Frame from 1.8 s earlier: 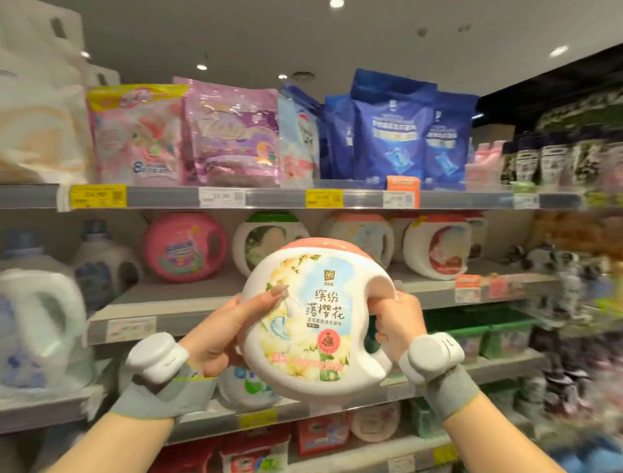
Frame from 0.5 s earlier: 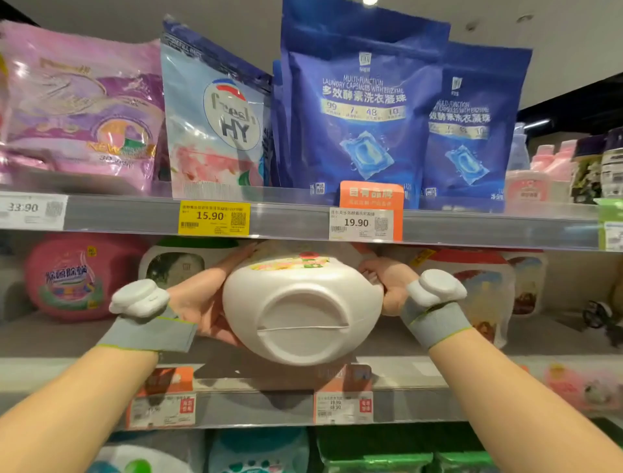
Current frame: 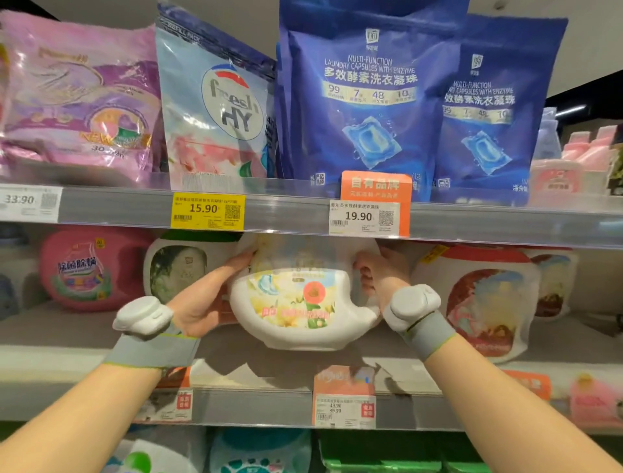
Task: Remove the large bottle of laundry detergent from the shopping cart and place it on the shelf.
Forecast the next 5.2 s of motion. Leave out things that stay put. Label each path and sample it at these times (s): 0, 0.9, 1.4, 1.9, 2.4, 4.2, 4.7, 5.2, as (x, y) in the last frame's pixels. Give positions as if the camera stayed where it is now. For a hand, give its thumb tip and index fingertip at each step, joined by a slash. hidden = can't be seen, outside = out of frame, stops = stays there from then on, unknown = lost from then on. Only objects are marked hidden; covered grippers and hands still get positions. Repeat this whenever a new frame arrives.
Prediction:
white detergent jug with orange lid: (305, 293) (343, 307) (351, 309) (347, 312) stops
left hand: (252, 258)/(265, 264) (308, 321)/(303, 281) (320, 321)/(308, 282) (286, 295)/(274, 281) outside unknown
right hand: (358, 267)/(363, 262) (398, 287)/(394, 284) (406, 288)/(399, 284) (393, 286)/(387, 261) outside unknown

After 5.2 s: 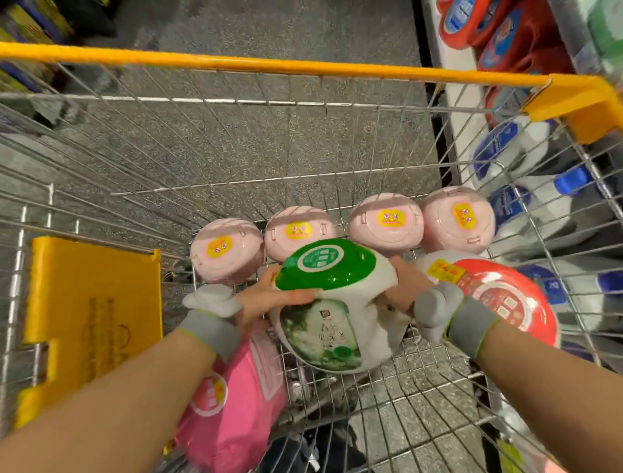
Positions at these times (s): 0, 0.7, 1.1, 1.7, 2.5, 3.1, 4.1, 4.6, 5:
white detergent jug with green lid: (336, 306) (539, 181) hidden hidden hidden hidden hidden hidden hidden
right hand: (395, 270)/(400, 265) outside unknown

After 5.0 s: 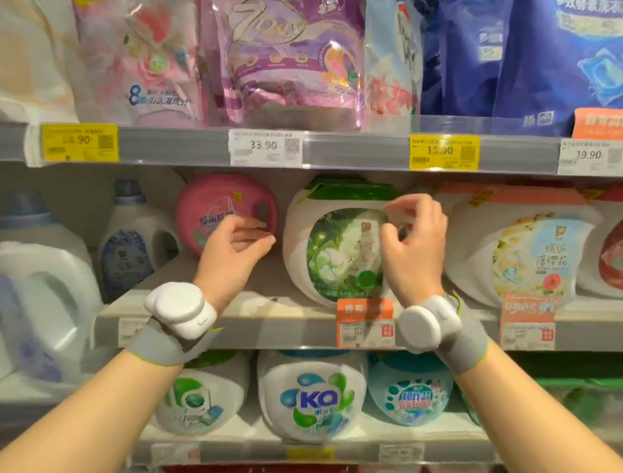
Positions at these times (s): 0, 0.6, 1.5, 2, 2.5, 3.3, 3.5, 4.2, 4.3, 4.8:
left hand: (277, 241)/(265, 229) outside unknown
right hand: (393, 227)/(393, 209) outside unknown

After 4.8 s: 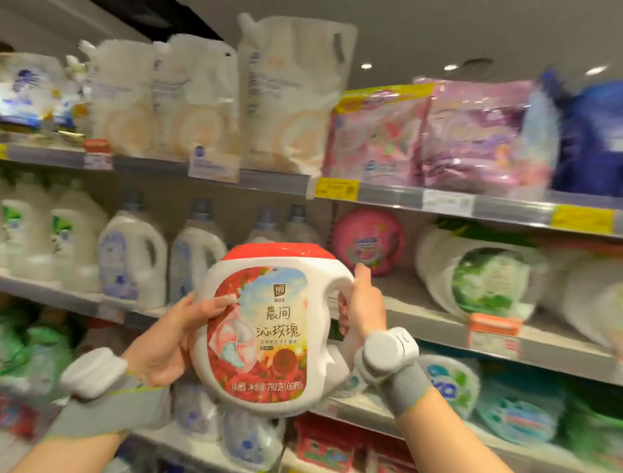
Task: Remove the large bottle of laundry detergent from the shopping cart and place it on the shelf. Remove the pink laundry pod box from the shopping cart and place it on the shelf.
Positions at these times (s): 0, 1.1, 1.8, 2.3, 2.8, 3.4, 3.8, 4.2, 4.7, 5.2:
white detergent jug with red lid: (274, 329) outside outside outside outside outside outside outside outside hidden
left hand: (225, 321)/(250, 295) outside outside outside outside outside outside outside outside unknown
right hand: (352, 271)/(337, 285) outside outside outside outside outside outside outside outside outside

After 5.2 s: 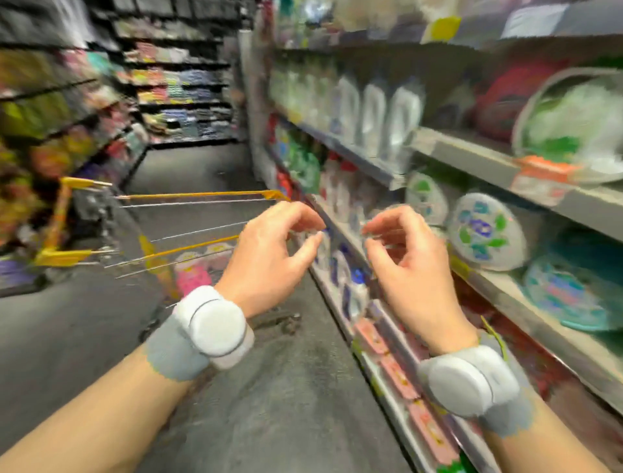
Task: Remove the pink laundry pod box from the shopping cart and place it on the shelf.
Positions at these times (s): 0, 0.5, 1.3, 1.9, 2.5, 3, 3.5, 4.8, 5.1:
bright pink detergent jug: (192, 275) (192, 275) (192, 275) (199, 275) (210, 255) (215, 263) (217, 252) (273, 93) (302, 85)
left hand: (319, 236)/(320, 230) (228, 194)/(229, 189) (201, 215)/(194, 224) unknown
right hand: (371, 241)/(367, 231) (271, 194)/(267, 188) (215, 213)/(215, 214) (208, 272)/(211, 279) (212, 250)/(216, 255) (231, 270)/(233, 270) (230, 256)/(229, 255) (318, 96)/(316, 99) (358, 88)/(353, 93)

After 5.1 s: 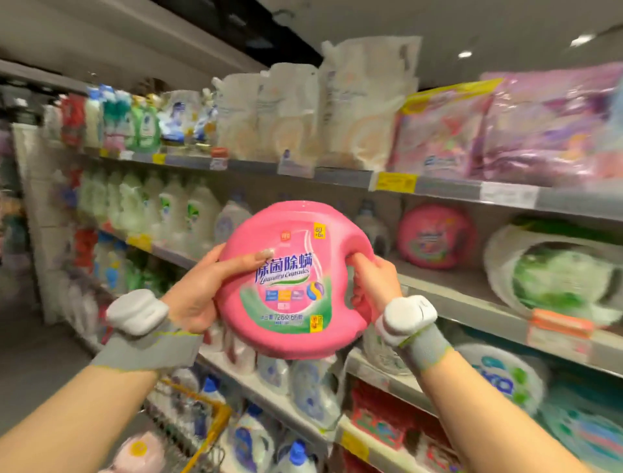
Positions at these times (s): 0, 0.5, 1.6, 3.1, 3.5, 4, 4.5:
bright pink detergent jug: (295, 280) (372, 271) (416, 233) (393, 254) hidden hidden hidden
left hand: (266, 264)/(269, 250) (357, 243)/(353, 244) (408, 212)/(407, 220) (308, 285)/(306, 282) (125, 377)/(123, 374) outside outside
right hand: (344, 258)/(348, 269) (419, 271)/(428, 279) (449, 230)/(450, 231) (343, 284)/(339, 272) (191, 369)/(187, 359) outside outside

